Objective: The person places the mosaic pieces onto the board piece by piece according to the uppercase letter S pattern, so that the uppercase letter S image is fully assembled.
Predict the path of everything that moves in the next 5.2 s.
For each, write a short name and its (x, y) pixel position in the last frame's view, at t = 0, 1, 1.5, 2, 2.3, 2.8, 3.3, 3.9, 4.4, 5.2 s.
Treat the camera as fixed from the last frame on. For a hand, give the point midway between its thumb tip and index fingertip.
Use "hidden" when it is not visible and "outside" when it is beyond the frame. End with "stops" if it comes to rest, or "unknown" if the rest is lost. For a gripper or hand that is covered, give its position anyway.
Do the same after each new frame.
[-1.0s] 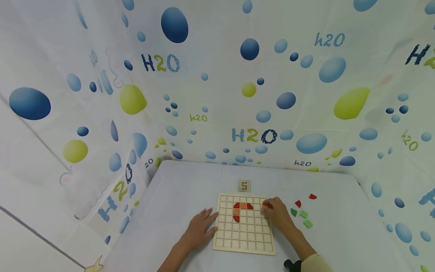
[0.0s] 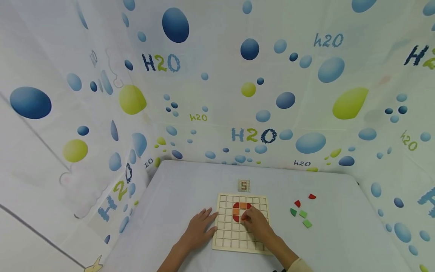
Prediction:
red quarter-circle mosaic tile: (312, 196) (312, 196) (312, 197) (311, 198) (311, 198) (309, 200) (306, 200) (275, 204) (253, 221) (250, 220)
right hand: (237, 222) (242, 219) (289, 197) (304, 198) (304, 198) (301, 201) (297, 200) (267, 205) (245, 220) (243, 223)

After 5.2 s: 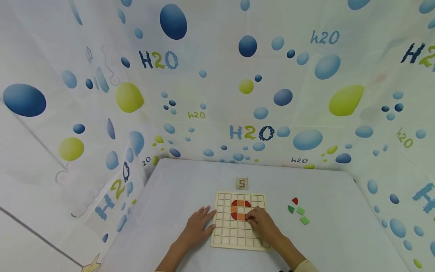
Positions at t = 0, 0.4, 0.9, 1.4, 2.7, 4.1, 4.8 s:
light green square mosaic tile: (300, 211) (300, 211) (300, 211) (299, 211) (297, 212) (248, 224) (248, 225)
right hand: (241, 220) (242, 220) (267, 210) (294, 211) (292, 211) (242, 228) (242, 228)

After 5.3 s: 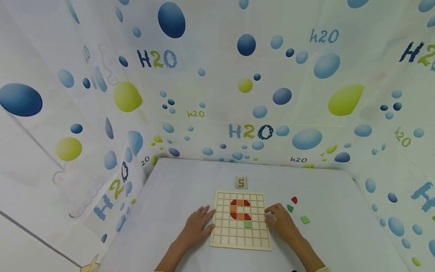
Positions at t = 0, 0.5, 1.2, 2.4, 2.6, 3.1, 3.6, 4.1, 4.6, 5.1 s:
dark green quarter-circle mosaic tile: (290, 208) (290, 207) (289, 207) (291, 213) (291, 213) (289, 213) (275, 219) (254, 227) (250, 232) (248, 232)
right hand: (260, 214) (283, 209) (285, 210) (285, 215) (285, 214) (281, 216) (268, 220) (247, 229) (241, 236) (242, 234)

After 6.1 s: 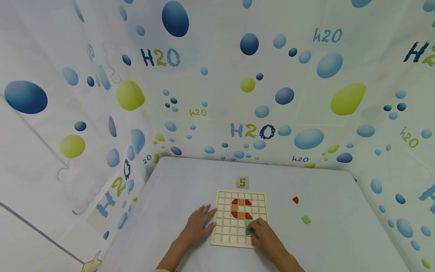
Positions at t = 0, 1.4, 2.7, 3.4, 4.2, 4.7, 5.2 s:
light green square mosaic tile: (307, 219) (306, 219) (305, 219) (270, 218) (244, 231) stops
right hand: (244, 233) (298, 216) (300, 219) (264, 218) (237, 235) (236, 234) (244, 226)

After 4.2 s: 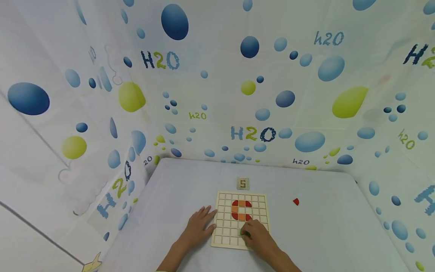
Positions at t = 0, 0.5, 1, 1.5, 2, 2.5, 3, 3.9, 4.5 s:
red quarter-circle mosaic tile: (296, 201) (296, 201) (296, 201) (296, 201) (293, 202) (288, 204) (286, 204) (281, 206) (260, 208)
right hand: (236, 236) (236, 236) (244, 227) (288, 202) (286, 203) (283, 205) (279, 205) (275, 208) (252, 210)

